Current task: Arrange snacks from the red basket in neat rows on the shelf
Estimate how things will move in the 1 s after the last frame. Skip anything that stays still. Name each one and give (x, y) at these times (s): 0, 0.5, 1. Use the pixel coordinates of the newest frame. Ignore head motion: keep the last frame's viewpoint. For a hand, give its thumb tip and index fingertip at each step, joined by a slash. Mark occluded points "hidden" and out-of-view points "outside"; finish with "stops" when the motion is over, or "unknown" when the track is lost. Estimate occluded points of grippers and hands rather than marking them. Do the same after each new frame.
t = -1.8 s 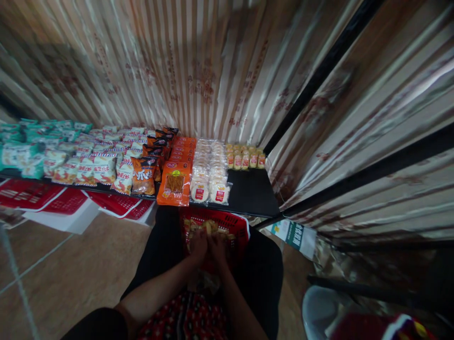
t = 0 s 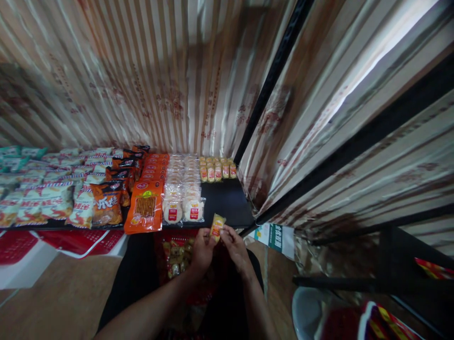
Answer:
small yellow snack packet with red label: (217, 227) (229, 213) (231, 200)
left hand: (213, 236)/(213, 233) (221, 224)/(223, 218) (227, 208)/(227, 203)
right hand: (221, 230)/(218, 228) (230, 220)/(233, 216) (231, 207)/(233, 205)

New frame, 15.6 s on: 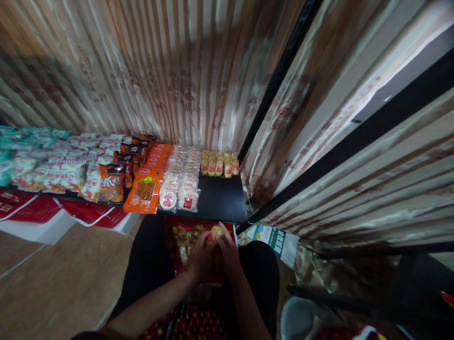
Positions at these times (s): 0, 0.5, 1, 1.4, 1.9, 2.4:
small yellow snack packet with red label: (215, 233) (220, 222) (223, 209) (227, 201) (232, 192) (237, 184)
left hand: (213, 247)/(217, 239) (213, 231)/(218, 226) (217, 219)/(219, 210) (221, 211)/(224, 201) (225, 201)/(229, 193) (232, 190)/(235, 185)
right hand: (217, 235)/(219, 222) (223, 221)/(225, 217) (224, 213)/(226, 209) (228, 207)/(229, 202) (233, 200)/(234, 195) (234, 193)/(238, 187)

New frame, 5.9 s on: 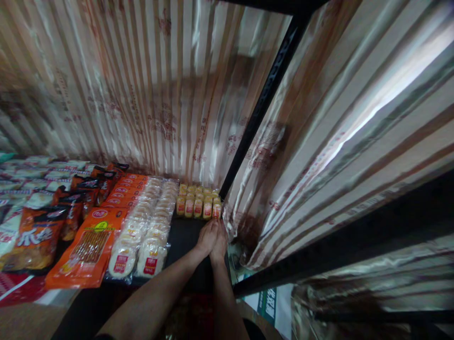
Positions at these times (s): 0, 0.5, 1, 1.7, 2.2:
left hand: (234, 237)/(231, 221) (224, 245)/(226, 235) (200, 294)/(208, 283) outside (148, 324)/(151, 320)
right hand: (216, 230)/(216, 220) (213, 243)/(213, 229) (203, 288)/(201, 268) outside/(157, 334) (154, 337)/(150, 319)

